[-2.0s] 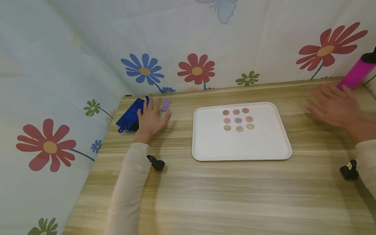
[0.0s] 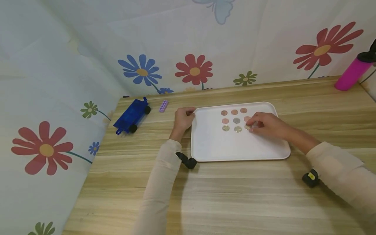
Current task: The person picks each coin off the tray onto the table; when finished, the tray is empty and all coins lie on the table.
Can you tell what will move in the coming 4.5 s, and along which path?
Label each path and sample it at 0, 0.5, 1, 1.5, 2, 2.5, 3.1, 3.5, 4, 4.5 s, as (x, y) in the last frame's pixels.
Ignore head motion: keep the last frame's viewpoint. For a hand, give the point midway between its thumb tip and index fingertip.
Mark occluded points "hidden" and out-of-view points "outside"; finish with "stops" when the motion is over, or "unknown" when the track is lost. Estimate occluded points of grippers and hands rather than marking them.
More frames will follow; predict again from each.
gold coin: (248, 127) (248, 128) (248, 128) (250, 128) (251, 127) (255, 123) (271, 108) (282, 105) (289, 106) (288, 107)
right hand: (243, 128) (244, 128) (243, 128) (243, 130) (244, 130) (249, 124) (264, 109) (274, 106) (281, 106) (281, 107)

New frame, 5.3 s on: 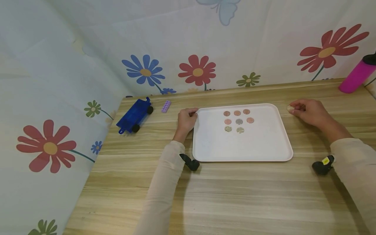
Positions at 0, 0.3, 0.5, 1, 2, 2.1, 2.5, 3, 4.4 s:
right hand: (284, 108) (284, 107) (283, 107) (283, 107) (277, 110) (274, 110) (262, 113) (252, 118) (244, 120)

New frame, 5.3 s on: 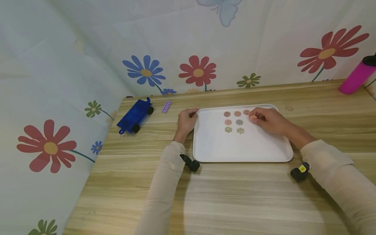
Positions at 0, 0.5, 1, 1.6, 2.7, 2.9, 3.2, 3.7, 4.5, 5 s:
copper coin: (253, 118) (254, 117) (257, 114) (264, 111) (291, 105) (297, 105) (302, 105) stops
right hand: (246, 120) (248, 119) (251, 115) (257, 112) (283, 106) (288, 105) (295, 105) stops

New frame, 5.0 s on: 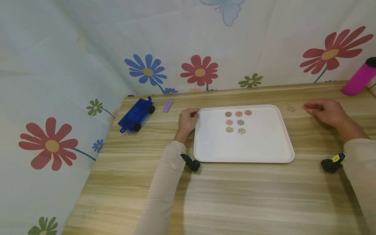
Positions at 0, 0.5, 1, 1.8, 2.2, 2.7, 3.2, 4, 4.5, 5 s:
right hand: (299, 107) (298, 108) (296, 107) (268, 106) (258, 108) (246, 112) (243, 113) stops

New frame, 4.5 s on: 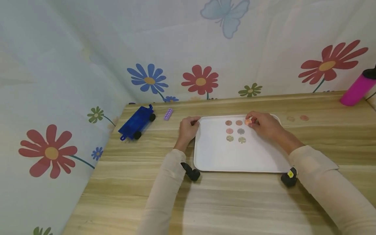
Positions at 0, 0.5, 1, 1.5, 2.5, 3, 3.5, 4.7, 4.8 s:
copper coin: (248, 121) (248, 122) (251, 120) (257, 118) (276, 113) (294, 113) (308, 114) (317, 117) (317, 117)
right hand: (243, 122) (243, 123) (245, 121) (251, 118) (269, 114) (285, 113) (300, 112) (312, 116) (312, 116)

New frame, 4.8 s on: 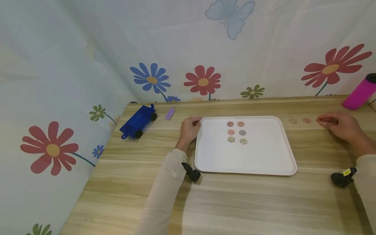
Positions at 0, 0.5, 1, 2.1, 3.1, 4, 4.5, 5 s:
right hand: (314, 119) (314, 118) (315, 118) (258, 126) (238, 142) (238, 142) (239, 142) (242, 139)

